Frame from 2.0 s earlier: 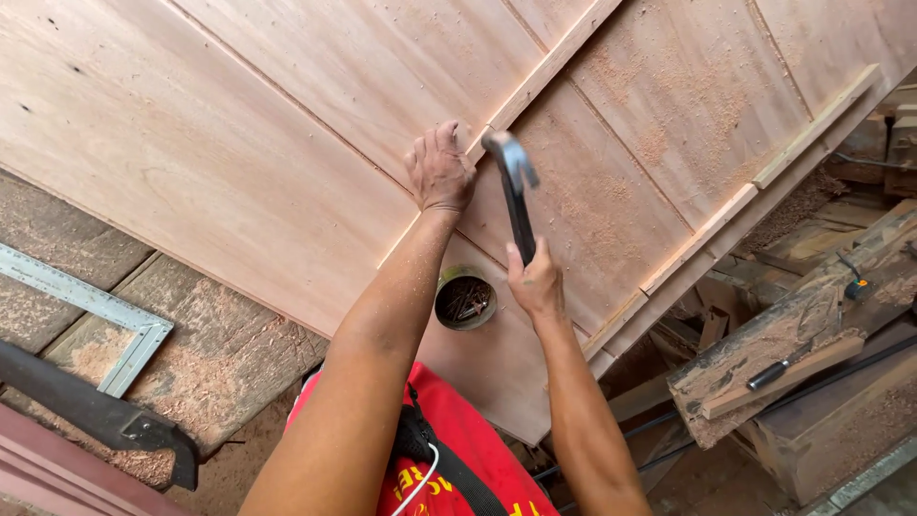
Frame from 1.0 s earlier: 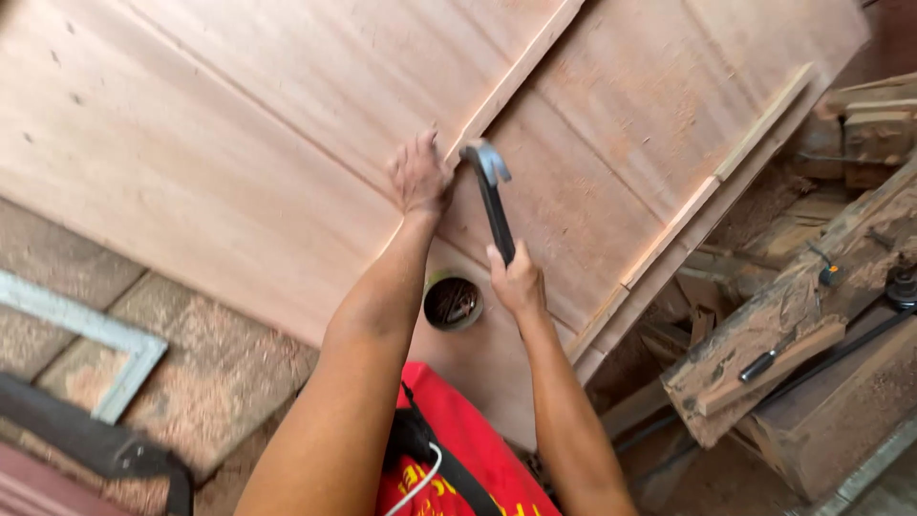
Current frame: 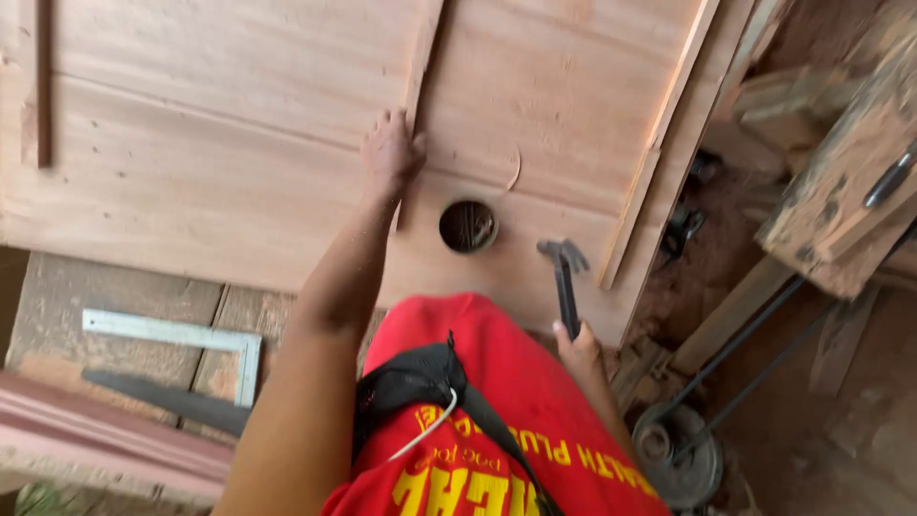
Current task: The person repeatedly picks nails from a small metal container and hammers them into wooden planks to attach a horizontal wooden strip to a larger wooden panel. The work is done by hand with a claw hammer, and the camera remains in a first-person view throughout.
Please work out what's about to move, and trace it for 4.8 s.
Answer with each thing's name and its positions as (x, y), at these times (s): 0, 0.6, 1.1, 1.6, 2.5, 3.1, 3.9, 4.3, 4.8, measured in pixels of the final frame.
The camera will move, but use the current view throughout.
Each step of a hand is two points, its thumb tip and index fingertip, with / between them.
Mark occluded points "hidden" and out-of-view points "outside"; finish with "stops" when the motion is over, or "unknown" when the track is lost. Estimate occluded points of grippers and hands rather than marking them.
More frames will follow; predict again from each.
claw hammer with black handle: (565, 287) (560, 293) (562, 292) (566, 293) (551, 222) (463, 90) (487, 78) (471, 92) (466, 88)
left hand: (419, 141)/(408, 132) (477, 230)/(473, 227) (476, 233)/(470, 233) (405, 180)/(414, 164) (408, 56)/(407, 55) (417, 58)/(415, 53) (421, 88)/(398, 61) stops
right hand: (555, 328)/(565, 333) (548, 330)/(559, 337) (552, 330)/(563, 337) (556, 330)/(565, 340) (539, 249)/(546, 258) (482, 132)/(493, 104) (479, 127)/(492, 119) (476, 126)/(490, 122) (464, 130)/(481, 123)

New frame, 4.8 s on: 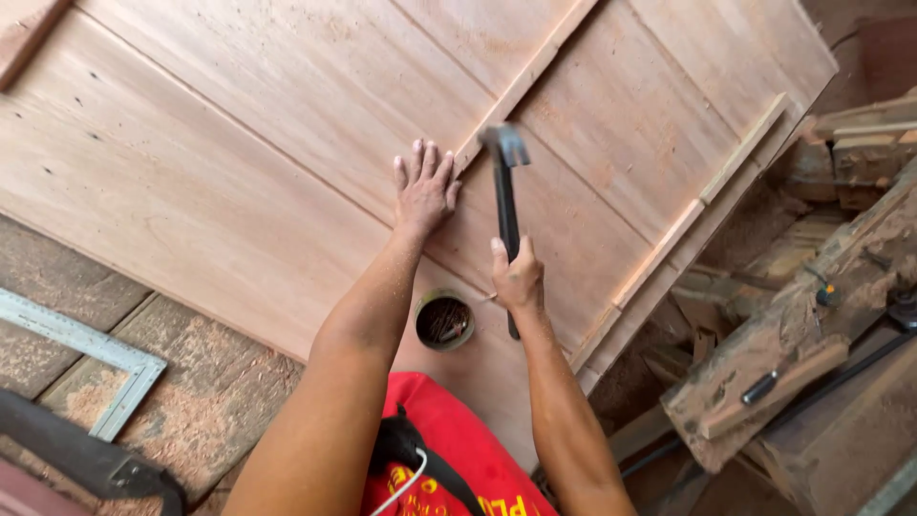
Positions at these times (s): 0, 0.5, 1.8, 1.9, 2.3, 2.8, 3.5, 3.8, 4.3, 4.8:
claw hammer with black handle: (506, 208) (520, 362) outside outside (681, 496) (712, 356) (745, 366) (768, 356) (804, 226) (829, 214)
small metal can of nails: (444, 321) (444, 321) (454, 316) (451, 317) (443, 314) (447, 321) (482, 342) (495, 352) stops
left hand: (457, 182)/(449, 150) (462, 182)/(455, 156) (457, 335)/(457, 322) (456, 334)/(452, 326) (450, 332)/(435, 324) (458, 339)/(446, 338) (495, 356)/(486, 356) (509, 356)/(499, 359) stops
right hand: (491, 242)/(506, 241) (513, 389)/(524, 386) outside outside (671, 495)/(669, 494) (712, 340)/(711, 349) (736, 356)/(739, 367) (759, 344)/(761, 353) (796, 218)/(794, 222) (812, 206)/(811, 211)

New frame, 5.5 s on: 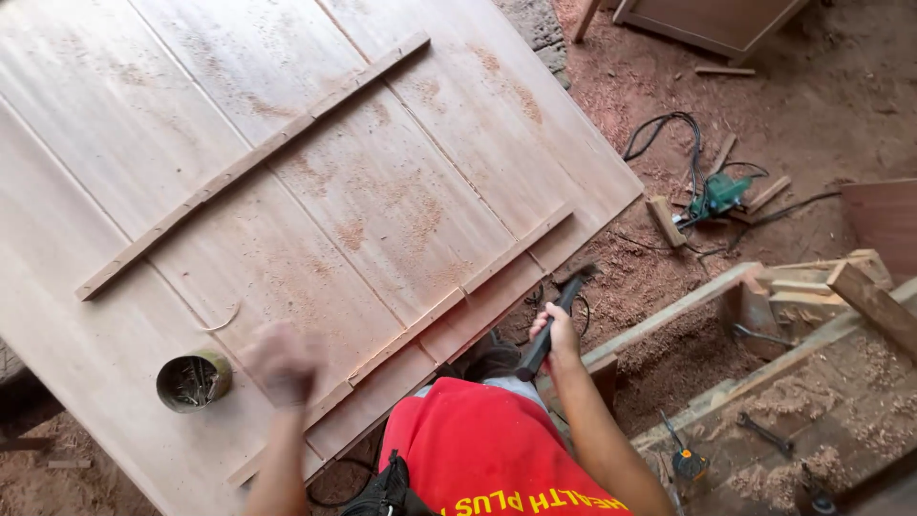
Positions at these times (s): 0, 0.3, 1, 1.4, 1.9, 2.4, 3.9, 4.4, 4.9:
claw hammer with black handle: (555, 318) (563, 300) (542, 320) (574, 369) (548, 386) (546, 376) (611, 392) (623, 280) (467, 287)
left hand: (302, 340)/(293, 347) (463, 363)/(457, 315) (445, 365)/(457, 331) (446, 389)/(452, 359) (476, 378)/(454, 322) (475, 377)/(454, 320) (467, 385)/(442, 332) (449, 392)/(409, 356) (259, 384)/(264, 373)
right hand: (549, 300)/(549, 310) (553, 279)/(550, 292) (547, 283)/(540, 297) (575, 348)/(569, 360) (543, 362)/(542, 372) (538, 355)/(540, 368) (600, 352)/(598, 362) (597, 294)/(611, 287) (488, 321)/(488, 278)

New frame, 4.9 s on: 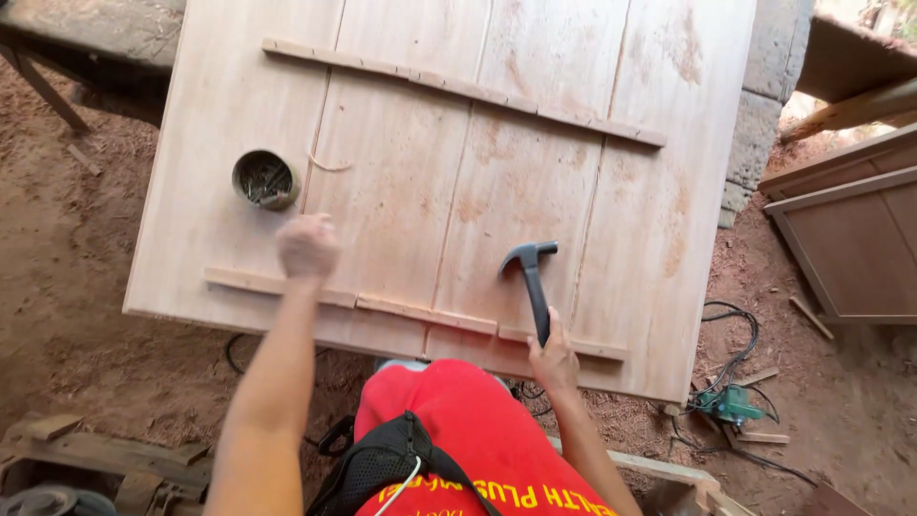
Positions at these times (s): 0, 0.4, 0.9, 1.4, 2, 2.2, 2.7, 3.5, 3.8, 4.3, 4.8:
claw hammer with black handle: (537, 298) (529, 283) (531, 283) (531, 277) (521, 284) (518, 282) (519, 274) (525, 287) stops
small metal can of nails: (266, 179) (268, 182) (265, 179) (263, 186) (302, 199) (349, 198) (377, 204) stops
left hand: (323, 228)/(331, 223) (263, 176)/(262, 173) (262, 176)/(266, 171) (262, 169)/(263, 171) (308, 190)/(314, 195) (344, 204)/(343, 200) (371, 193)/(367, 190) (364, 205)/(366, 201) (372, 202)/(372, 200) (372, 185)/(374, 184) (387, 193)/(380, 173)
right hand: (531, 337)/(559, 306) (524, 326)/(548, 295) (527, 323)/(548, 293) (522, 327)/(549, 297) (505, 327)/(539, 302) (503, 325)/(536, 302) (505, 322)/(535, 295) (513, 326)/(541, 295) stops

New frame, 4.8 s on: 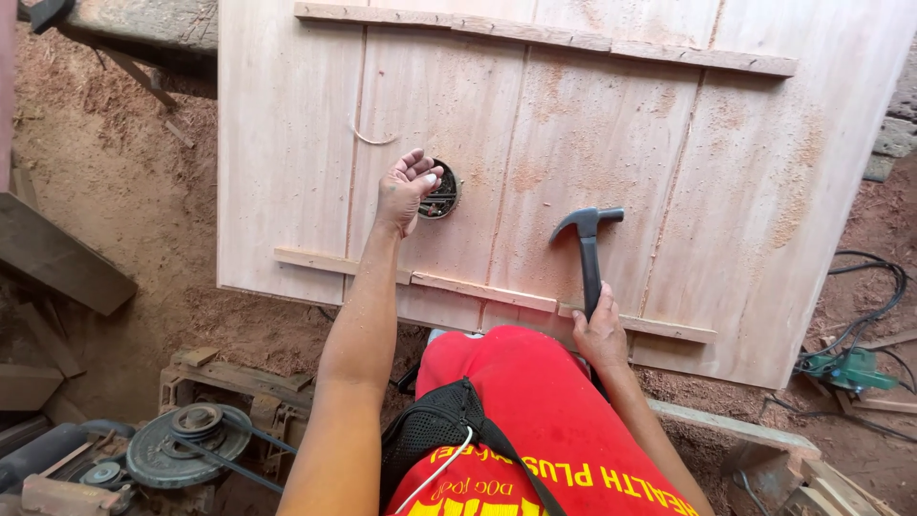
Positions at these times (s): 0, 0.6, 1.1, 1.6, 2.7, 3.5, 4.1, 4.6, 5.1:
claw hammer with black handle: (590, 269) (589, 267) (587, 267) (588, 264) (637, 264) (686, 118) (692, 107) (676, 105) (683, 118)
long steel nail: hidden hidden hidden (422, 163) (643, 46) stops
left hand: (431, 176)/(423, 153) (413, 175)/(416, 171) (415, 182)/(418, 189) (417, 170)/(417, 173) (632, 48)/(629, 47) (638, 48)/(630, 36) (641, 45)/(630, 34) (642, 38)/(630, 29) (641, 37)/(630, 33)
right hand: (576, 312)/(607, 279) (575, 311)/(605, 277) (575, 310)/(604, 277) (576, 309)/(609, 276) (626, 276)/(622, 262) (669, 144)/(696, 127) (669, 136)/(693, 120) stops

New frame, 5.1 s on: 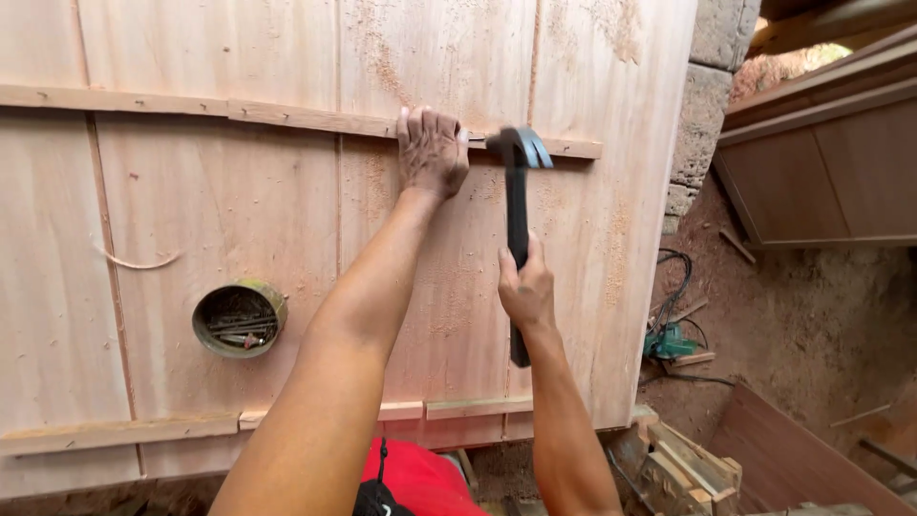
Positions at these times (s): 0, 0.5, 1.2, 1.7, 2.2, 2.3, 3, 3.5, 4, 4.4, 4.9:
claw hammer with black handle: (517, 222) (511, 333) (517, 341) (513, 343) (513, 343) (515, 339) (460, 203) (493, 202) (471, 194) (470, 188) (481, 199)
left hand: (464, 130)/(454, 124) (473, 133)/(467, 145) (325, 94)/(332, 88) (429, 166)/(430, 180) (417, 125)/(420, 126) (418, 127)/(420, 127) (423, 138)/(424, 135) (366, 98)/(359, 57) (363, 101)/(362, 57) stops
right hand: (506, 249)/(523, 226) (500, 358)/(520, 333) (505, 361)/(525, 335) (500, 362)/(519, 338) (500, 361)/(517, 339) (500, 357)/(512, 338) (469, 248)/(486, 215) (488, 254)/(509, 240) (480, 242)/(492, 237) (476, 231)/(488, 228) (471, 238)/(481, 240)

